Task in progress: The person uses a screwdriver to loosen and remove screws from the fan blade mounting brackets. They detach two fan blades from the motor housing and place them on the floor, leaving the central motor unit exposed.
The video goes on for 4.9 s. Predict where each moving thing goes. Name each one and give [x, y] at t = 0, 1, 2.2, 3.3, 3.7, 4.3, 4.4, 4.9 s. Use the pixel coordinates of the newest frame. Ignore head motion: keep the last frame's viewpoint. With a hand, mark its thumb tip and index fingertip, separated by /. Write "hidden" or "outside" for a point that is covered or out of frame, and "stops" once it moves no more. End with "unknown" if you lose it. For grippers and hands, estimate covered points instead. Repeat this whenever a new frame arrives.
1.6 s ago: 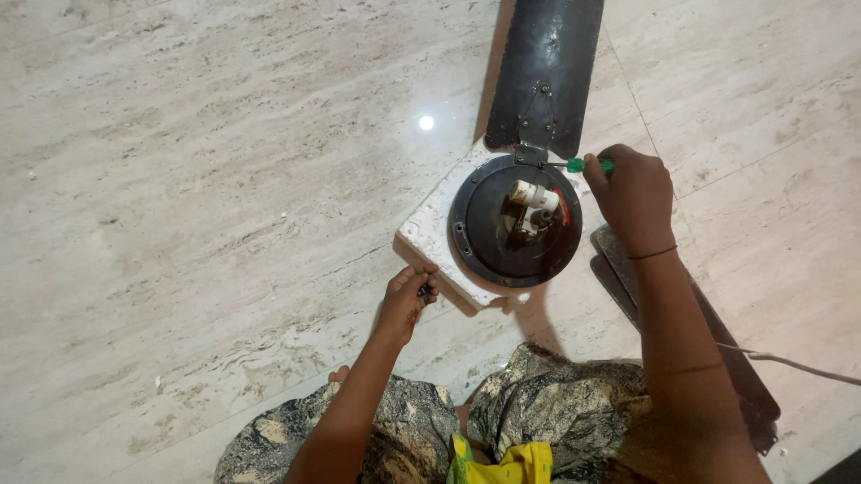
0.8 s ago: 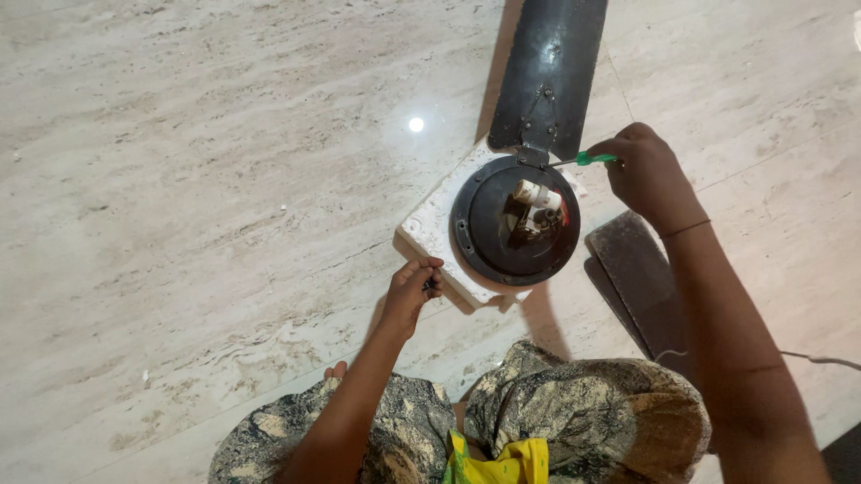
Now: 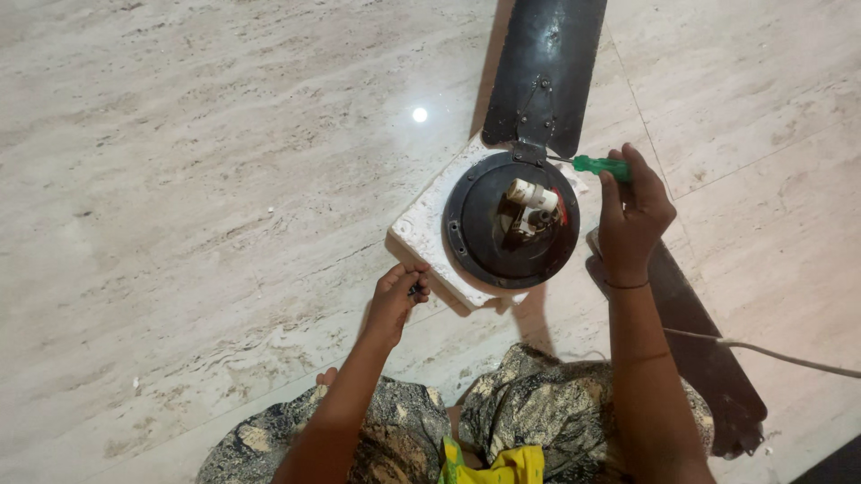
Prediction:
green-handled screwdriver: [589, 164] [580, 159] [578, 160] [580, 146] [587, 157] [604, 167] [603, 174] [586, 187]
handful of small dark screws: [414, 289] [416, 292] [418, 291] [418, 286] [407, 293] [420, 325] [423, 332] [438, 371]
left hand: [417, 273]/[427, 269] [417, 276]/[428, 273] [418, 275]/[430, 271] [418, 270]/[428, 267] [410, 275]/[420, 271] [425, 468]/[431, 470] [432, 466]/[439, 470] [432, 343]/[440, 350]
right hand: [606, 174]/[624, 146] [594, 155]/[605, 135] [584, 154]/[601, 150] [603, 152]/[609, 131] [608, 155]/[613, 137] [612, 165]/[623, 154] [613, 171]/[624, 157] [596, 184]/[604, 168]

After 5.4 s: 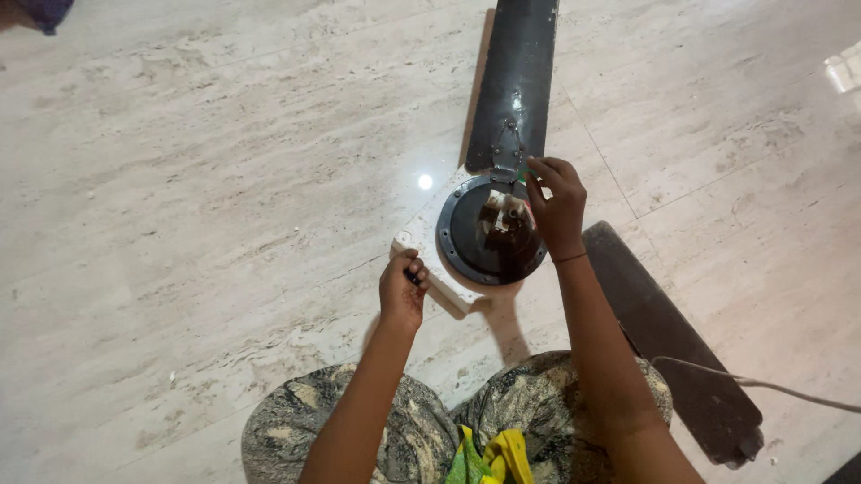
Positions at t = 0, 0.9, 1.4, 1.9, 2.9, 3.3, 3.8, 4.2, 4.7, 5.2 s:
green-handled screwdriver: [523, 173] [545, 165] [543, 167] [549, 168] [548, 169] [548, 166] [539, 164] [532, 159] [536, 168] [545, 165]
handful of small dark screws: [412, 277] [409, 267] [408, 263] [406, 263] [406, 263] [406, 263] [408, 263] [408, 261] [402, 258] [396, 253]
left hand: [408, 254]/[414, 250] [407, 248]/[412, 247] [406, 246]/[412, 243] [404, 245]/[409, 242] [403, 245]/[409, 244] [404, 247]/[410, 243] [405, 246]/[411, 243] [406, 244]/[411, 239] [399, 242]/[405, 237] [394, 237]/[398, 232]
right hand: [526, 174]/[528, 157] [547, 170]/[565, 161] [561, 179]/[570, 157] [567, 174]/[577, 159] [567, 173]/[578, 158] [568, 169]/[574, 152] [556, 169]/[562, 150] [550, 161]/[546, 140] [548, 167]/[556, 148] [557, 163]/[562, 152]

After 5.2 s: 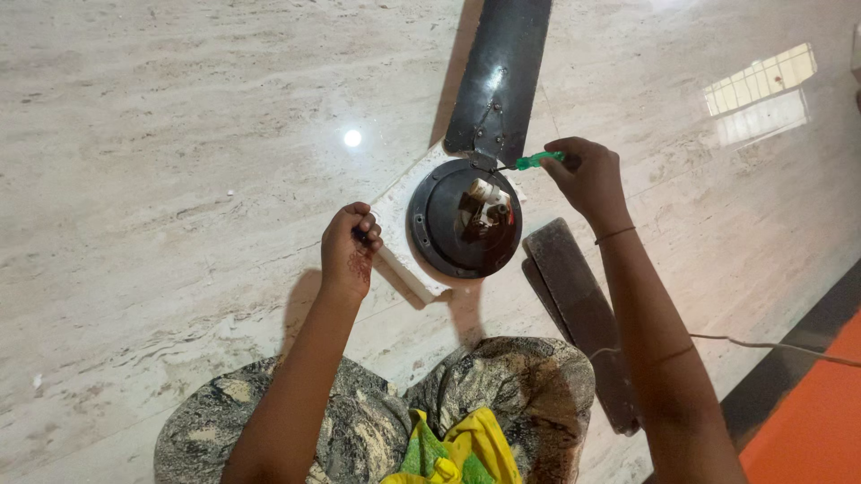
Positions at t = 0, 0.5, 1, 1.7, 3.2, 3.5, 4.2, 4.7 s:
green-handled screwdriver: [531, 161] [534, 159] [538, 157] stops
right hand: [545, 161]/[550, 151] [557, 161]/[553, 145] [561, 150]/[564, 134] [559, 152]/[561, 136] [566, 154]/[570, 141] [565, 145]/[568, 134] [569, 145]/[579, 124] [564, 143]/[564, 135]

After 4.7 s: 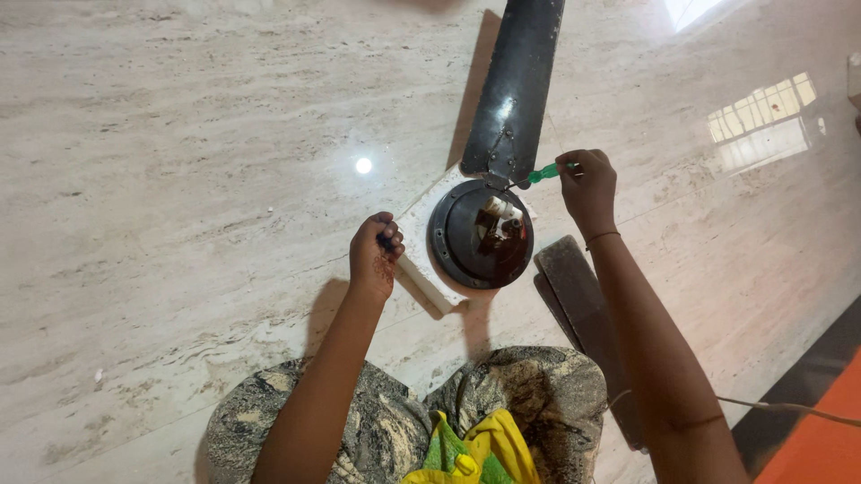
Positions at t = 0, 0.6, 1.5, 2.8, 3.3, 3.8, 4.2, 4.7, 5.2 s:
green-handled screwdriver: [541, 175] [538, 177] [554, 329] [560, 305] [561, 314] [547, 216] [518, 196] stops
handful of small dark screws: [385, 242] [383, 242] [387, 247] hidden [351, 288] [292, 265] [303, 263] [308, 264] [302, 259]
left hand: [383, 223]/[388, 218] [380, 222]/[386, 218] [378, 229]/[386, 220] [504, 150]/[495, 159] [328, 268]/[335, 267] [288, 249]/[285, 238] [298, 251]/[297, 239] [302, 255]/[302, 241] [282, 242]/[298, 243]
right hand: [561, 166]/[560, 159] [554, 174]/[553, 167] [581, 342]/[586, 328] [582, 325]/[584, 312] [585, 335]/[588, 323] [570, 228]/[578, 218] [536, 199]/[545, 190] stops

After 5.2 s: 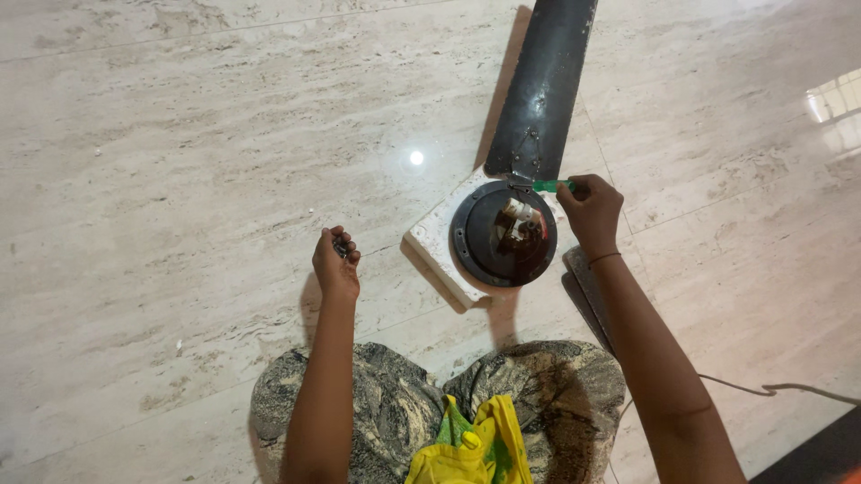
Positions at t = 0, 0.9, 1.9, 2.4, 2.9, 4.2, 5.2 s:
left hand: [328, 232]/[341, 233] [365, 255]/[357, 254] [368, 256]/[360, 248] [397, 223]/[390, 215] [373, 245]/[375, 239] [373, 232]/[381, 225] [376, 233]/[384, 228]
right hand: [560, 185]/[571, 183] [559, 186]/[570, 184] [556, 184]/[566, 185] [553, 182]/[565, 186] [544, 175]/[554, 176] [544, 181]/[544, 180] [537, 184]/[554, 183]

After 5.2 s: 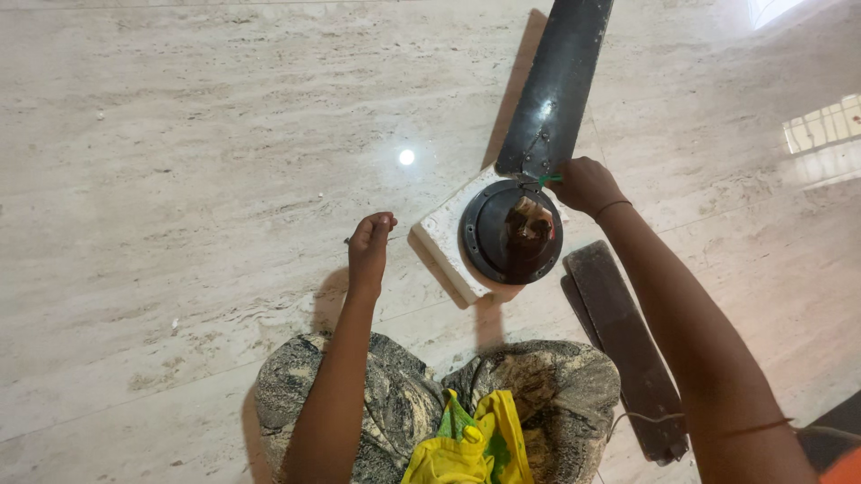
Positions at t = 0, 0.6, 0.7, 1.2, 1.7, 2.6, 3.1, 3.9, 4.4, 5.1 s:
right hand: [545, 184]/[560, 185] [544, 196]/[569, 211] [542, 201]/[565, 219] [542, 178]/[554, 183] [537, 179]/[554, 177] [547, 164]/[556, 161] [543, 164]/[554, 170] [553, 176]/[562, 156] [542, 181]/[548, 158] [542, 169]/[552, 149]

